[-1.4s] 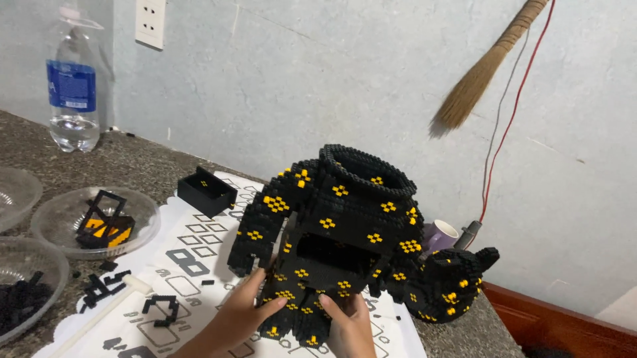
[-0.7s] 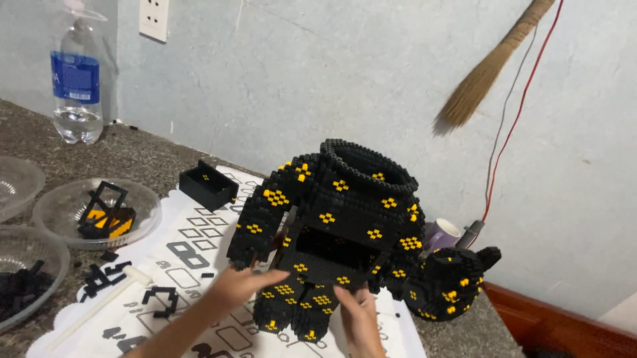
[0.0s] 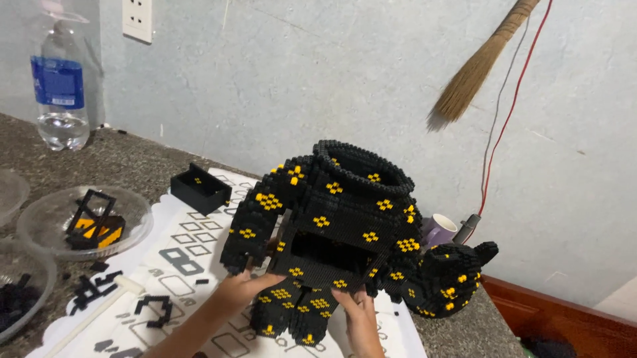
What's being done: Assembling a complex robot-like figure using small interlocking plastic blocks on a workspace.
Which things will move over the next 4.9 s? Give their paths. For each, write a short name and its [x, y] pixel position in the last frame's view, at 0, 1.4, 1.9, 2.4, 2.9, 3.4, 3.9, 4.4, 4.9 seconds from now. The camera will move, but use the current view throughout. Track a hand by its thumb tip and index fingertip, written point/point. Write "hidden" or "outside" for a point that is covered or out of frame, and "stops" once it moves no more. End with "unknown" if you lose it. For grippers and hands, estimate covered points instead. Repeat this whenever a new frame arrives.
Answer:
left hand: [268, 288]/[275, 276] [274, 298]/[273, 268] [271, 302]/[273, 275] [273, 302]/[272, 282] [279, 297]/[268, 262] [289, 279]/[294, 256] [289, 279]/[293, 257] [287, 278]/[287, 251] [295, 274]/[292, 251]
right hand: [336, 288]/[347, 293] [331, 294]/[339, 289] [317, 300]/[325, 286] [318, 302]/[321, 291] [315, 301]/[317, 290] [339, 295]/[343, 294] [339, 299]/[334, 294] [335, 296]/[348, 294] [341, 282]/[341, 266]

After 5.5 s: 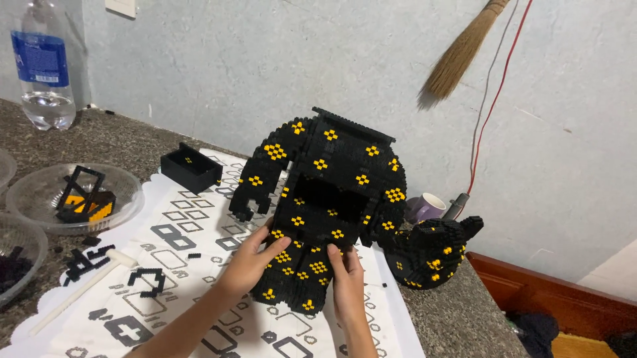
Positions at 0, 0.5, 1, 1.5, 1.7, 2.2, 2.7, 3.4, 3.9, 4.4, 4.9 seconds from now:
left hand: [288, 238]/[289, 221] [288, 238]/[286, 220] [287, 239]/[287, 217] [287, 244]/[281, 219] [283, 246]/[275, 221] [277, 250]/[261, 226] [276, 250]/[260, 218] [283, 254]/[267, 223] [265, 220]/[271, 211] [263, 215]/[267, 206] [211, 202]/[218, 176]
right hand: [331, 246]/[331, 234] [331, 246]/[341, 238] [330, 246]/[338, 236] [331, 248]/[334, 234] [330, 248]/[335, 233] [331, 249]/[347, 240] [331, 249]/[337, 236] [329, 249]/[332, 232] [329, 249]/[332, 232] [329, 249]/[332, 232] [330, 259]/[337, 242]

